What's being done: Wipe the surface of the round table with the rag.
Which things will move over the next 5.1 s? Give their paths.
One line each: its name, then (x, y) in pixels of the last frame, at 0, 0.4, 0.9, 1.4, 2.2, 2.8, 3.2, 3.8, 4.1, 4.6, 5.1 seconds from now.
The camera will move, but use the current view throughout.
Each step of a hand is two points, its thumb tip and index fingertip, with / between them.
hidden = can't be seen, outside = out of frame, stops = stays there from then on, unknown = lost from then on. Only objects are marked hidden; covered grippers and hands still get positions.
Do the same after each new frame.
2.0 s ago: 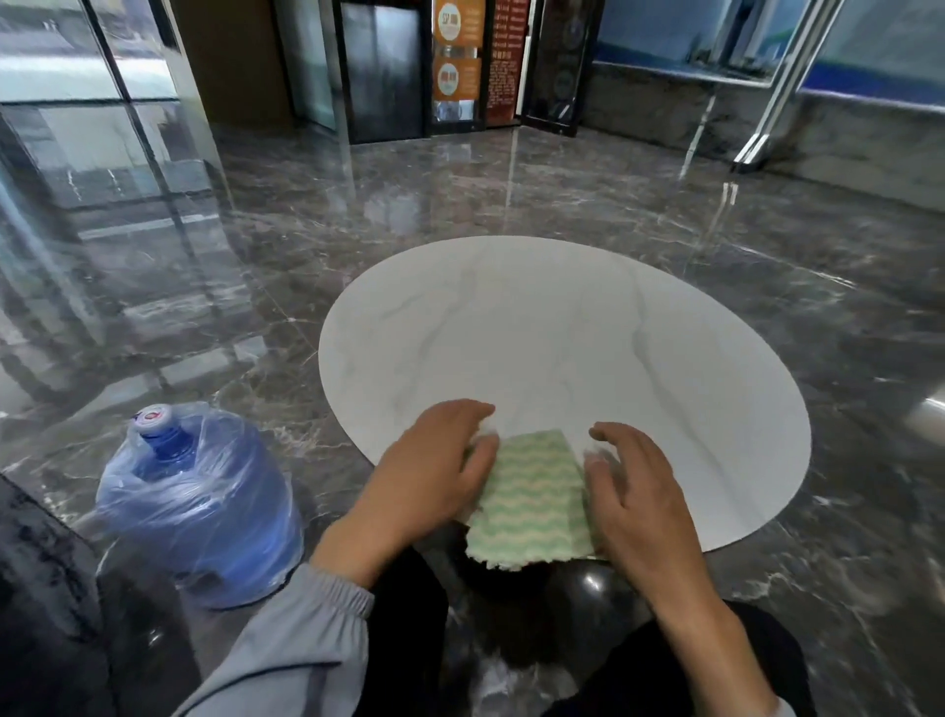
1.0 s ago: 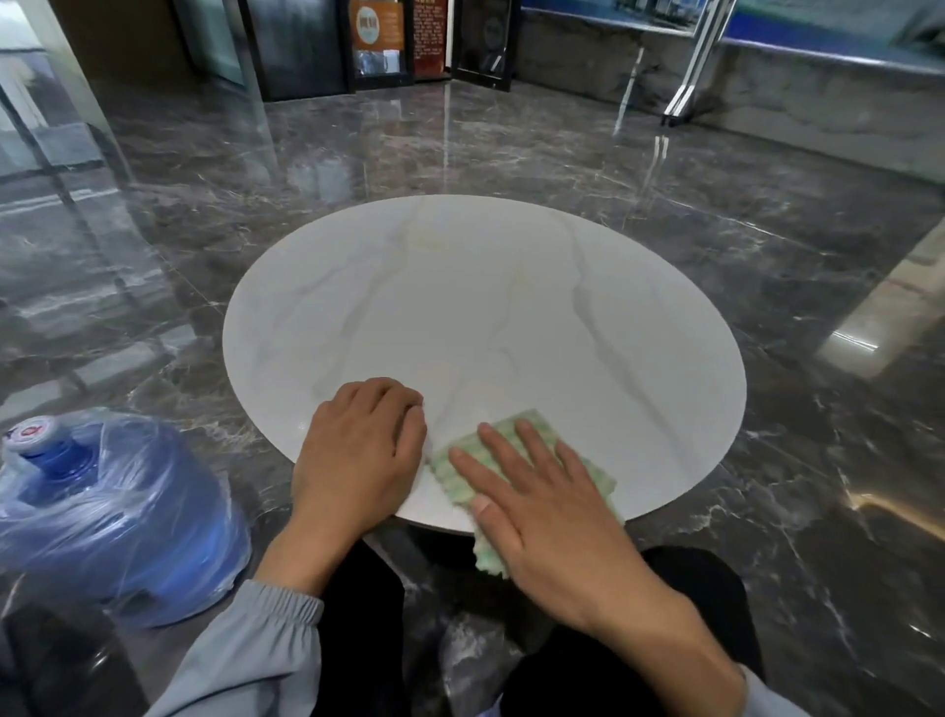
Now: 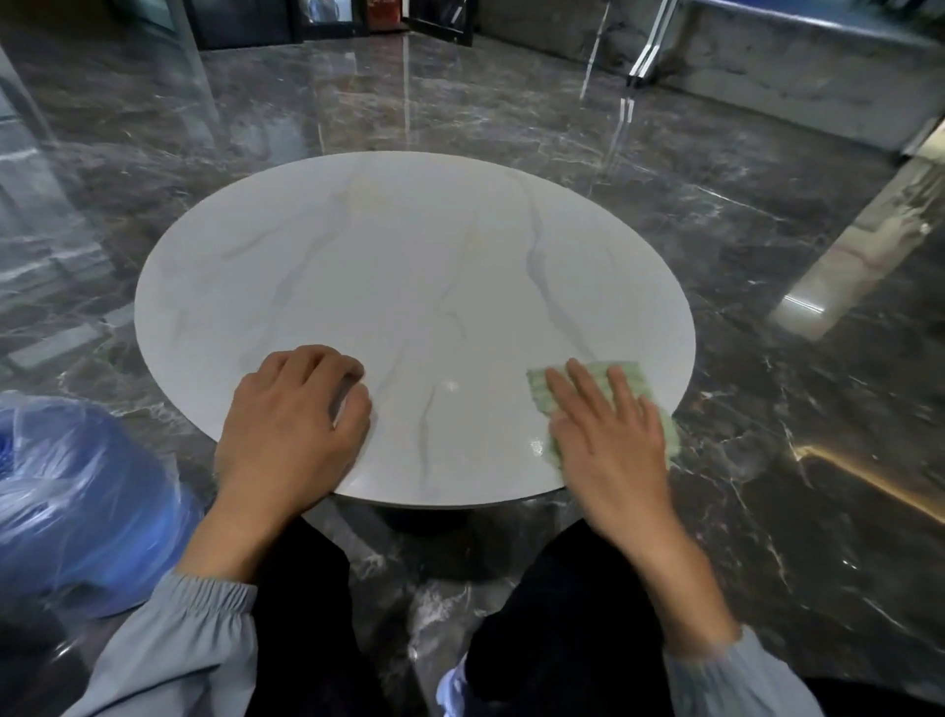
green striped rag: (602, 415) (485, 464) (526, 418) (610, 370) (637, 325) (602, 334) (505, 359) (599, 294) (483, 344) (518, 320) (644, 283)
right hand: (568, 408)/(559, 360) (452, 467)/(435, 407) (488, 432)/(472, 377) (588, 361)/(581, 324) (603, 317)/(599, 289) (576, 327)/(567, 296) (472, 370)/(458, 327) (565, 288)/(564, 260) (457, 359)/(436, 321) (482, 327)/(472, 289) (612, 276)/(608, 257)

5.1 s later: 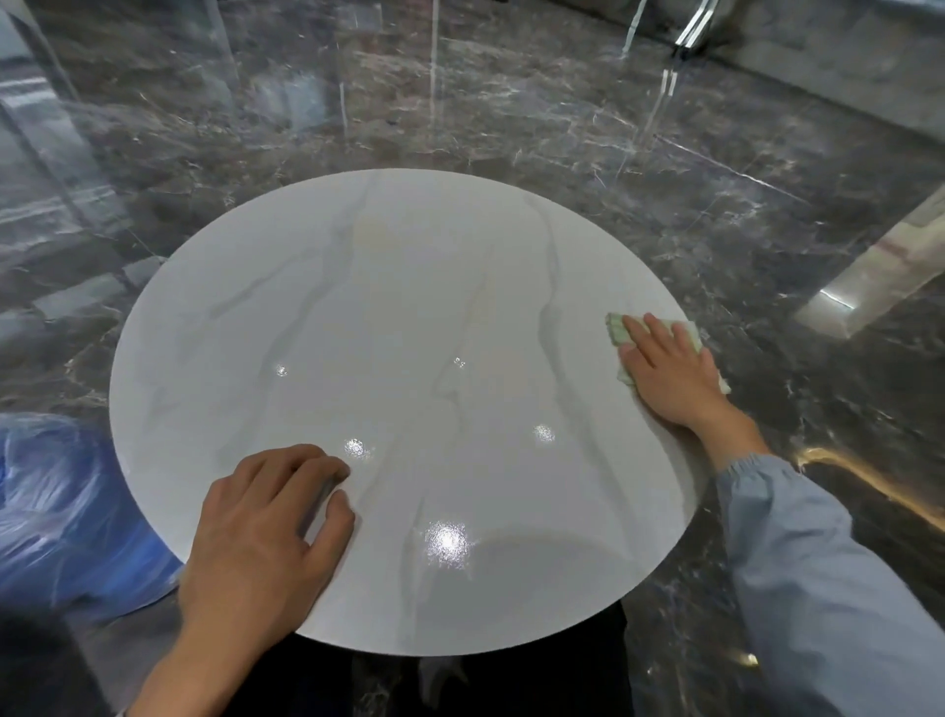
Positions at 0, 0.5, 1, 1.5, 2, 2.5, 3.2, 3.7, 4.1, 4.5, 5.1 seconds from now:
green striped rag: (664, 355) (477, 455) (583, 432) (652, 366) (662, 331) (593, 526) (535, 558) (274, 534) (263, 550) (208, 434) (223, 362)
left hand: (332, 500)/(337, 478) (332, 502)/(337, 480) (328, 497)/(335, 479) (331, 499)/(337, 478) (330, 498)/(338, 481) (333, 496)/(339, 477) (325, 497)/(334, 477) (156, 511)/(167, 484) (125, 509)/(130, 481) (94, 457)/(77, 439) (139, 398)/(141, 383)
right hand: (629, 347)/(628, 319) (450, 481)/(424, 431) (543, 445)/(537, 392) (616, 362)/(618, 331) (631, 328)/(635, 303) (547, 556)/(533, 491) (528, 661)/(491, 571) (206, 617)/(171, 538) (232, 618)/(180, 565) (168, 472)/(124, 434) (181, 389)/(153, 351)

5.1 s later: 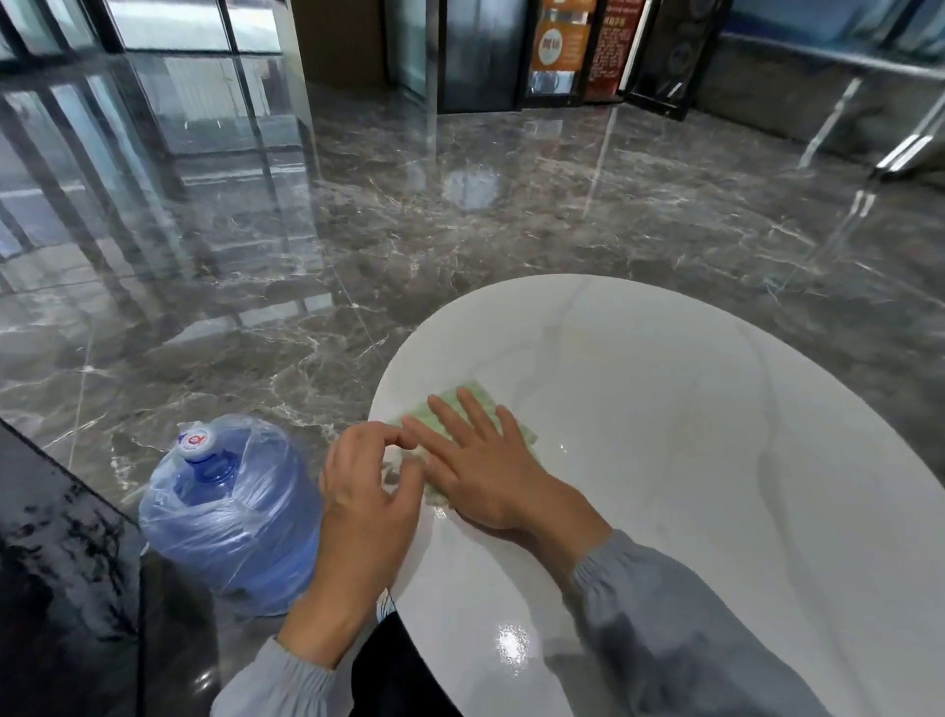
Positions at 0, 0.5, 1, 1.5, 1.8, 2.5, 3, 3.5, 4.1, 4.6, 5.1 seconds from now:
green striped rag: (458, 438) (589, 556) (473, 345) (567, 553) (590, 576) (571, 479) (638, 431) (756, 434) (530, 398) (798, 426) (627, 438)
left hand: (410, 463)/(413, 450) (484, 506)/(488, 502) (457, 484)/(455, 473) (458, 489)/(455, 482) (462, 493)/(454, 486) (479, 504)/(462, 489) (489, 513)/(471, 498) (507, 497)/(500, 483) (507, 505)/(503, 481) stops
right hand: (424, 455)/(406, 414) (551, 590)/(523, 533) (440, 348)/(433, 324) (535, 588)/(506, 527) (557, 608)/(530, 543) (537, 491)/(522, 444) (599, 430)/(599, 395) (726, 427)/(725, 398) (493, 409)/(486, 376) (759, 414)/(763, 388) (601, 446)/(590, 407)

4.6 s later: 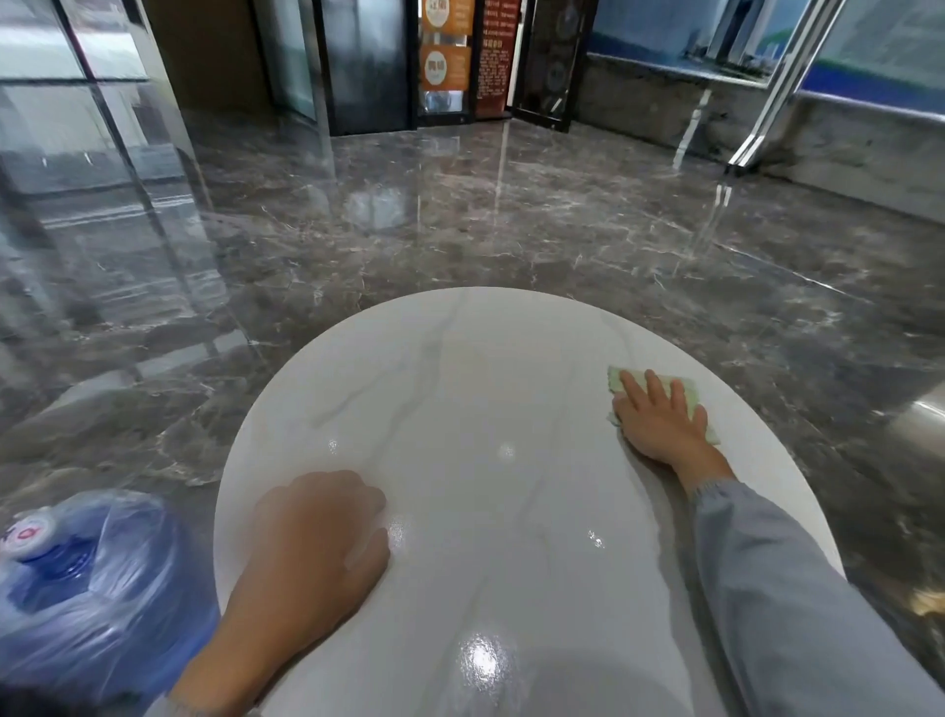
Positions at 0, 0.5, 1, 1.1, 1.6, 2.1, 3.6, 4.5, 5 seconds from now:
green striped rag: (659, 405) (502, 445) (533, 413) (454, 430) (587, 392) (379, 392) (625, 341) (538, 299) (511, 295)
left hand: (376, 537)/(377, 518) (380, 537)/(378, 519) (377, 534)/(377, 517) (372, 534)/(375, 517) (374, 530)/(376, 518) (373, 529)/(376, 515) (368, 450)/(369, 433) (371, 455)/(373, 429) (372, 462)/(373, 432)
right hand: (624, 400)/(628, 375) (477, 458)/(466, 420) (498, 418)/(498, 383) (419, 448)/(411, 410) (555, 393)/(557, 367) (349, 404)/(340, 376) (598, 339)/(603, 324) (517, 298)/(521, 289) (489, 298)/(489, 283)

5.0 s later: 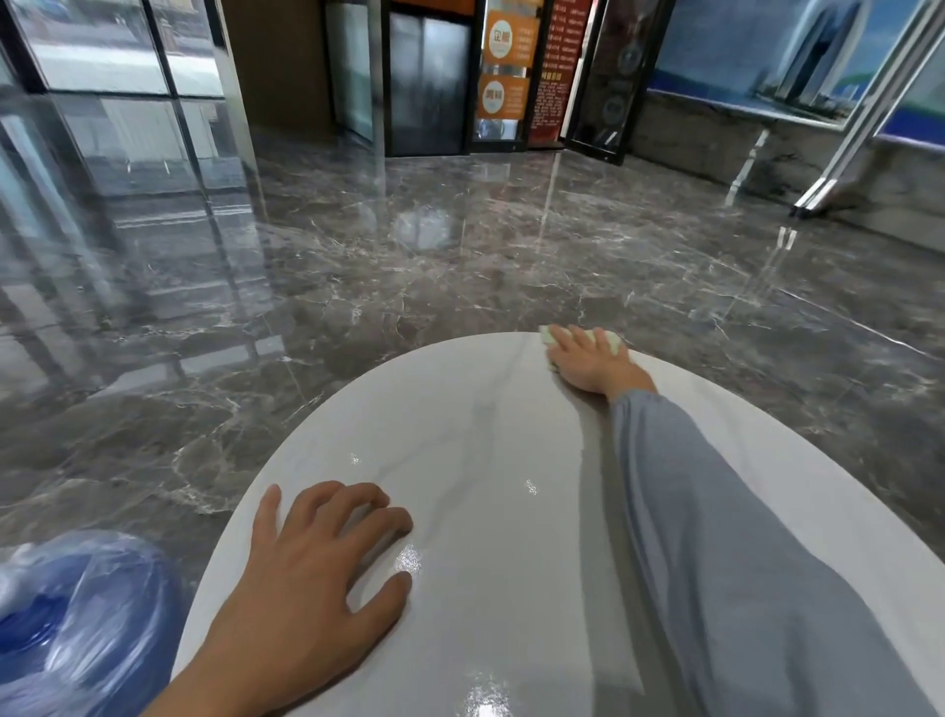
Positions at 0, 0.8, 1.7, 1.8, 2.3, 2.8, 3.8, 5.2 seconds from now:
green striped rag: (582, 347) (634, 373) (424, 373) (353, 399) (691, 396) (867, 509) (444, 423) (763, 556)
left hand: (402, 585)/(406, 535) (405, 583)/(410, 537) (402, 583)/(406, 535) (401, 582)/(403, 533) (402, 584)/(409, 536) (402, 581)/(406, 532) (369, 571)/(374, 580) outside
right hand: (555, 349)/(554, 329) (604, 368)/(609, 349) (387, 388)/(383, 362) (312, 421)/(305, 399) (663, 389)/(668, 371) (827, 497)/(833, 471) (406, 435)/(409, 399) (722, 555)/(721, 505)

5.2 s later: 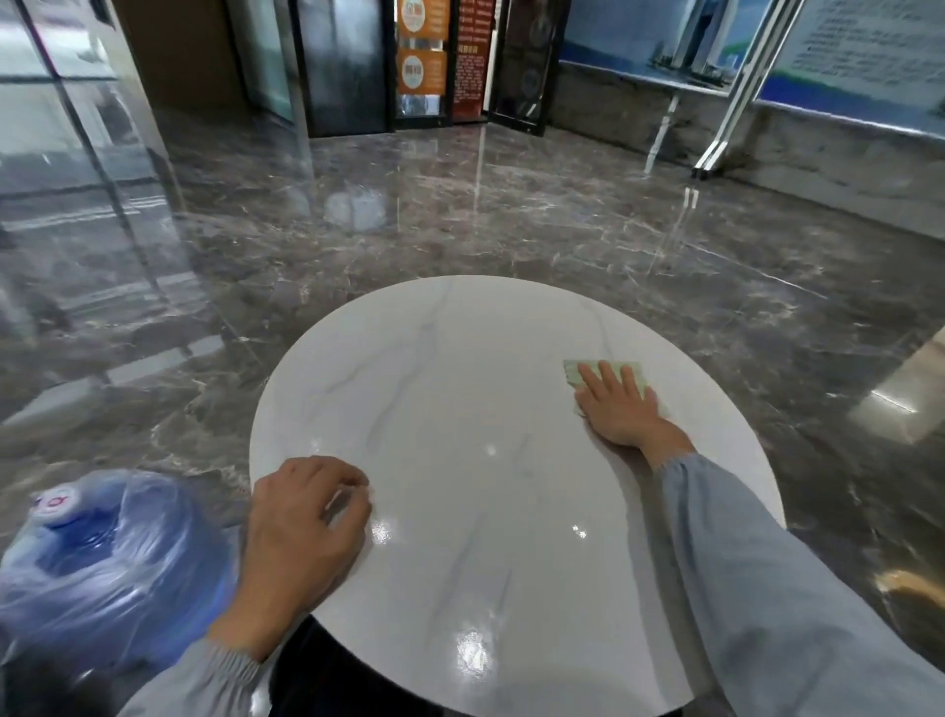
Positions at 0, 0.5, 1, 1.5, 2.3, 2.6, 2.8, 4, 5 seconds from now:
green striped rag: (610, 389) (302, 399) (598, 415) (612, 450) (638, 487) (681, 523) (486, 618) (608, 669) (609, 646)
left hand: (360, 492)/(359, 486) (287, 475)/(266, 458) (322, 475)/(315, 462) (322, 471)/(309, 454) (341, 537)/(323, 489) (337, 559)/(320, 510) (346, 571)/(338, 521) (437, 611)/(434, 585) (437, 611)/(434, 590)
right hand: (585, 390)/(587, 366) (266, 417)/(261, 389) (572, 420)/(576, 392) (583, 455)/(586, 420) (615, 494)/(615, 455) (646, 526)/(645, 481) (446, 669)/(437, 590) outside/(567, 633) (637, 580)/(636, 562)

